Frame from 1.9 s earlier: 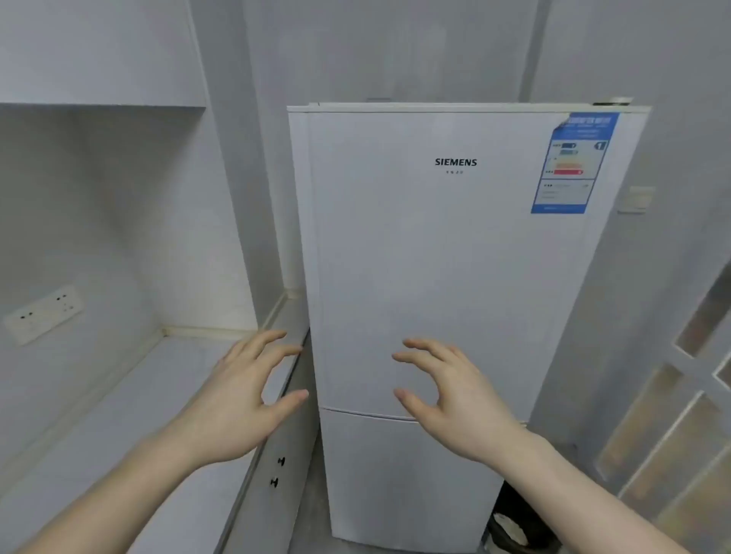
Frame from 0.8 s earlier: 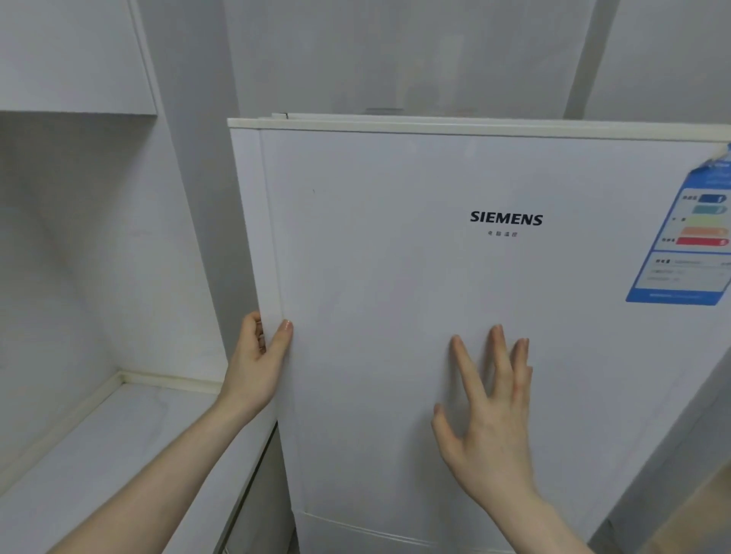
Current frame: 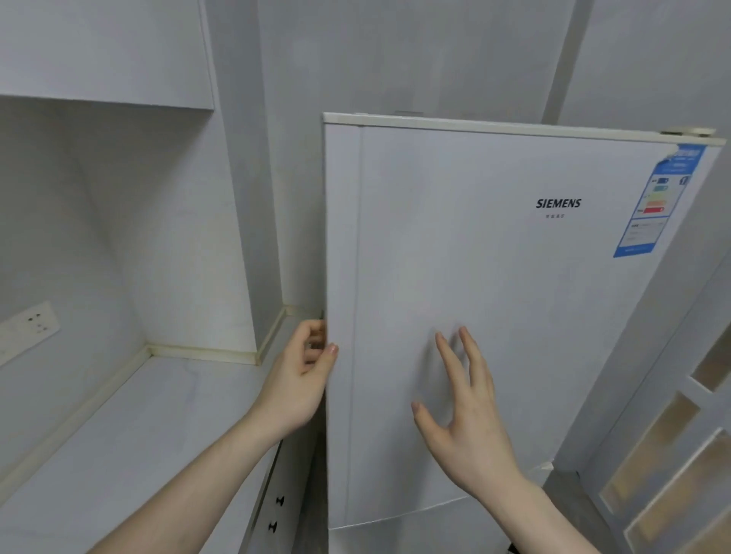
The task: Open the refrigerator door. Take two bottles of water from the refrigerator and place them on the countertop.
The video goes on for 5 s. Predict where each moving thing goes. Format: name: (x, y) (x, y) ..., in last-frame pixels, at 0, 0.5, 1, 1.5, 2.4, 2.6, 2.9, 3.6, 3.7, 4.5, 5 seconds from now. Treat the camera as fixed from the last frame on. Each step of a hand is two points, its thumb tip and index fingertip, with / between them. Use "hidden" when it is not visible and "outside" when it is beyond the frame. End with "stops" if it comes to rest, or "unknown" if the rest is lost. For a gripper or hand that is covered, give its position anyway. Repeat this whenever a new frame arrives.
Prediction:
white upper refrigerator door: (480, 320) (520, 363) (580, 405) (684, 452) outside stops
small blue-capped bottle with blue label: hidden hidden outside outside outside outside outside outside outside (694, 508) outside
left hand: (333, 344)/(335, 330) (372, 457)/(401, 453) outside outside outside outside/(649, 536) (713, 551)/outside outside outside outside outside
right hand: (415, 402)/(441, 332) (431, 526)/(487, 434) outside outside outside outside outside outside outside outside outside

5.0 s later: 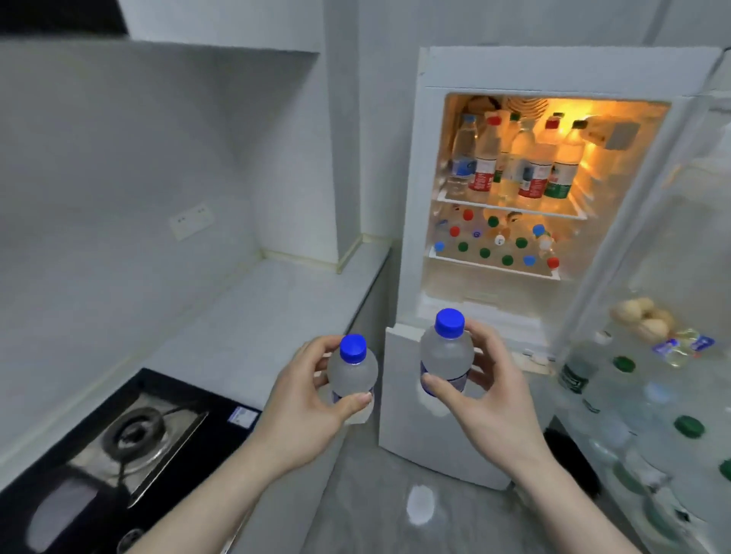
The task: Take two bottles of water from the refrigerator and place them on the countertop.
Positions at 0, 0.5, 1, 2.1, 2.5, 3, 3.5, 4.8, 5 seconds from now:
small blue-capped bottle with blue label: (353, 378) (86, 518) outside hidden hidden hidden hidden hidden hidden
small blue-capped bottle with blue label: (445, 358) (193, 446) outside hidden hidden hidden hidden hidden hidden
left hand: (370, 397)/(357, 349) (94, 534)/(43, 487) outside unknown
right hand: (426, 382)/(448, 328) (174, 483)/(170, 415) outside unknown

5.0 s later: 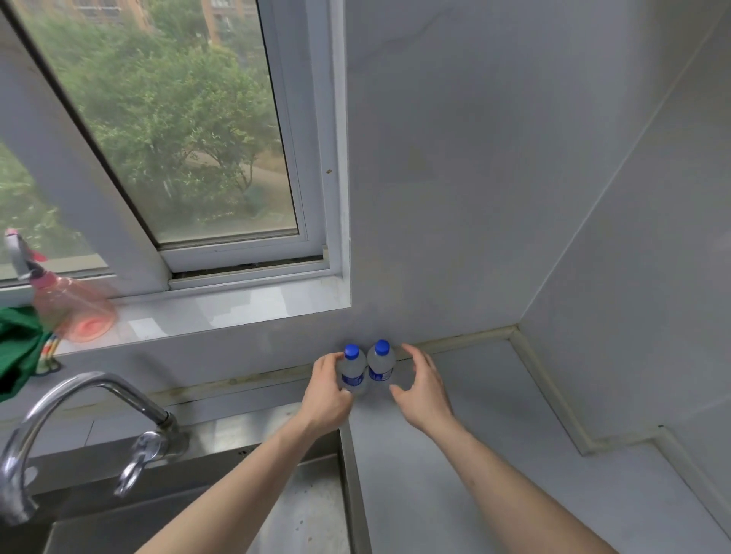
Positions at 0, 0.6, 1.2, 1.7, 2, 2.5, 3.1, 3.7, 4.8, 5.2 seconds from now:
left hand: (337, 393)/(343, 357) (349, 511)/(364, 471) outside outside unknown
right hand: (394, 387)/(403, 345) (431, 532)/(438, 469) outside unknown

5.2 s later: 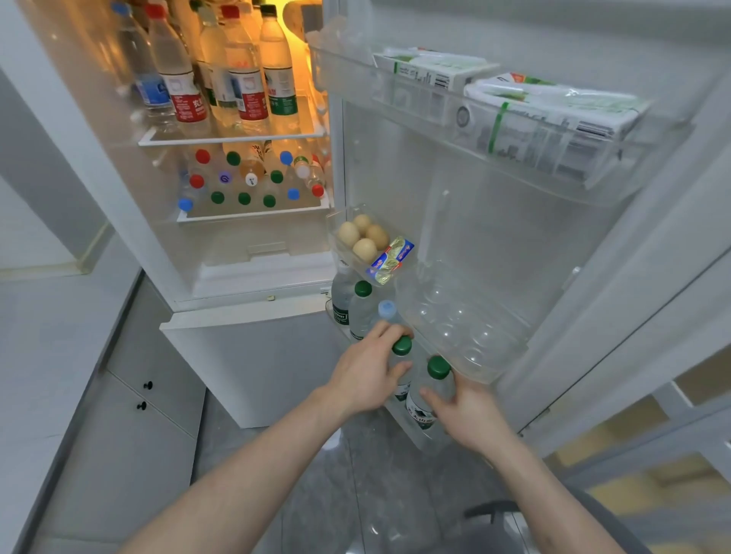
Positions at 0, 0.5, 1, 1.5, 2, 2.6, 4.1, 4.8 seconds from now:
green-capped bottle with white and green label: (400, 369) (398, 373) (381, 375) (208, 522) outside hidden hidden hidden
green-capped bottle with white and green label: (429, 394) (427, 399) (424, 402) (299, 477) outside outside hidden hidden
left hand: (410, 362)/(411, 336) (408, 363)/(406, 346) (372, 383)/(373, 362) (189, 533)/(174, 511) outside unknown
right hand: (422, 387)/(434, 361) (417, 397)/(428, 370) (414, 417)/(416, 381) (286, 495)/(282, 450) outside unknown

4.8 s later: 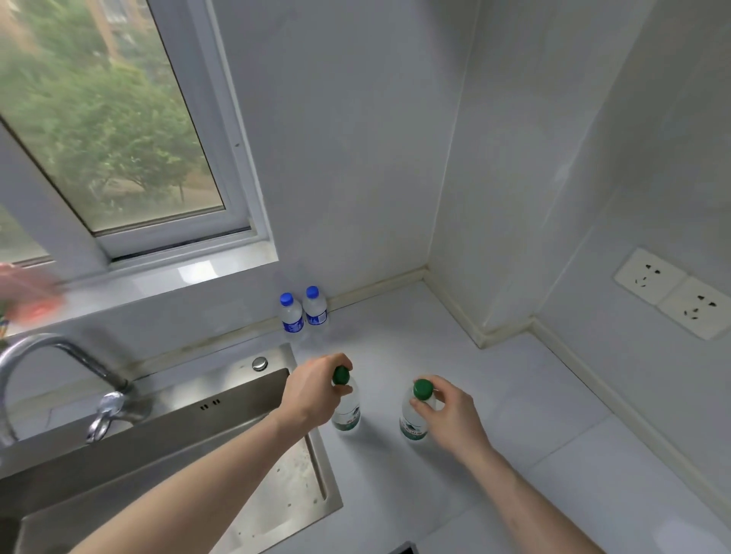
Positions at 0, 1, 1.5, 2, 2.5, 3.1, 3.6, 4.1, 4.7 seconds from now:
green-capped bottle with white and green label: (345, 402) (346, 317) (340, 297) (339, 293) stops
green-capped bottle with white and green label: (417, 411) (397, 330) (391, 314) (385, 306) (366, 290) (359, 281) stops
left hand: (348, 382)/(348, 363) (337, 295)/(344, 288) (325, 277)/(336, 269) (334, 272)/(336, 260) (322, 269)/(331, 269) (332, 268)/(334, 256) (334, 275)/(334, 258) (325, 308)/(329, 297) (398, 391)/(407, 366)
right hand: (410, 402)/(413, 385) (396, 316)/(400, 306) (388, 303)/(391, 292) (382, 293)/(385, 284) (362, 277)/(364, 268) (355, 269)/(355, 260) (356, 270)/(360, 254) (381, 314)/(381, 286) (435, 408)/(444, 368)

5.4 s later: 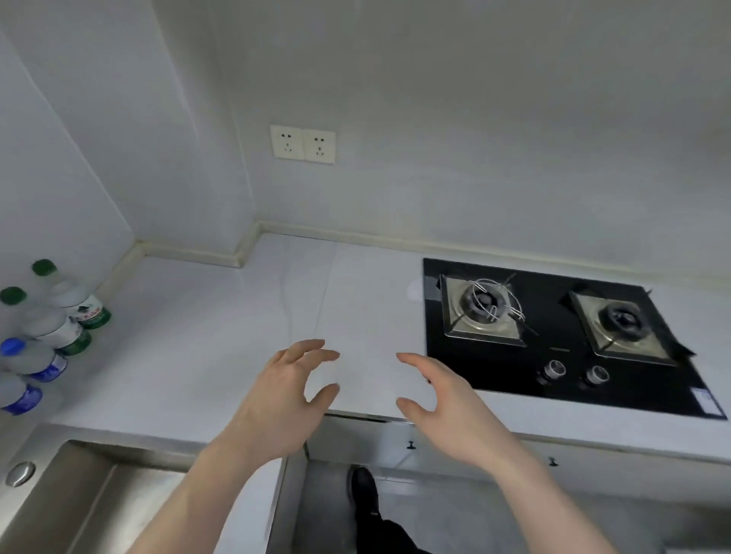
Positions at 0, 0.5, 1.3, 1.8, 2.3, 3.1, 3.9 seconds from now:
left hand: (333, 382)/(339, 351) (520, 419)/(537, 391) outside outside outside unknown
right hand: (401, 394)/(399, 351) (613, 483)/(624, 430) outside outside unknown

